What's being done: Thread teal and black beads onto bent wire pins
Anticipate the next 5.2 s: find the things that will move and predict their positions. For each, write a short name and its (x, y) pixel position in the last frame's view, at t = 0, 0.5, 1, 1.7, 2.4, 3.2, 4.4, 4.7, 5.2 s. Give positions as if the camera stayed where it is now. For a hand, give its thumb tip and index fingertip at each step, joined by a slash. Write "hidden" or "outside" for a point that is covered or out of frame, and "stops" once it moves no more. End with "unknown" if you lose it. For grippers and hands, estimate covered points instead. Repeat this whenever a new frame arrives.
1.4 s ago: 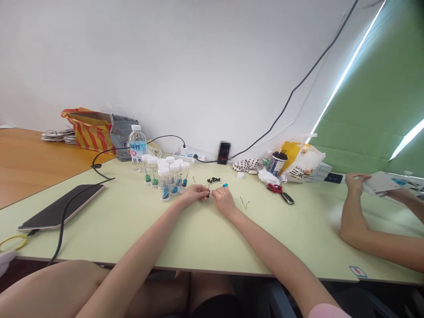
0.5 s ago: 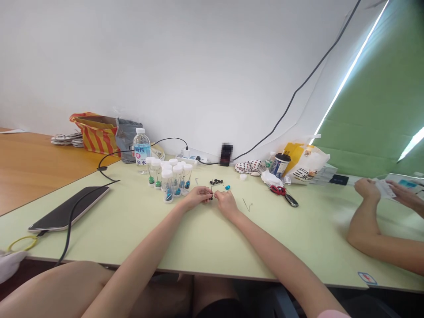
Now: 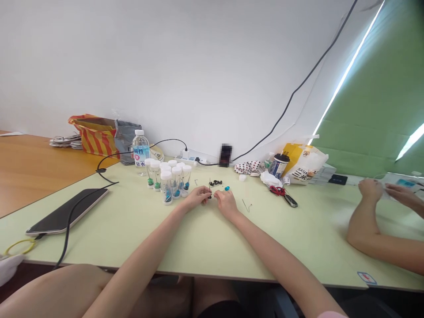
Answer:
bent wire pin: (211, 190) (216, 194) (221, 199) (219, 199) hidden hidden hidden hidden hidden
small black bead: (217, 183) (217, 183) (217, 183) (218, 182) (214, 193) (214, 197) stops
right hand: (217, 195)/(215, 198) (221, 198)/(219, 199) (222, 195)/(221, 196) (219, 182)/(218, 183) (215, 197)/(215, 194) (214, 199)/(213, 197) (214, 196)/(216, 196) (216, 195)/(214, 198) (215, 196)/(216, 194)

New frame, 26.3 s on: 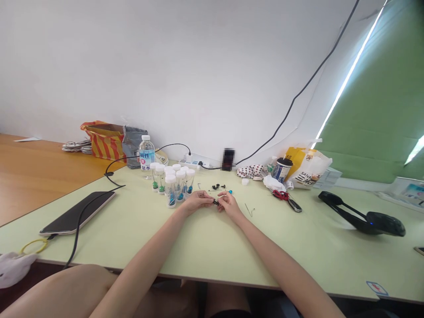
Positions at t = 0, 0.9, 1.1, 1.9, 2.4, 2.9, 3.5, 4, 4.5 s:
right hand: (218, 199)/(219, 196) (214, 206)/(216, 199) (214, 206)/(215, 200) (236, 195)/(236, 193) (225, 204)/(225, 204) (225, 204)/(225, 205) (244, 195)/(243, 197) (242, 198)/(241, 199) (210, 200)/(211, 193)

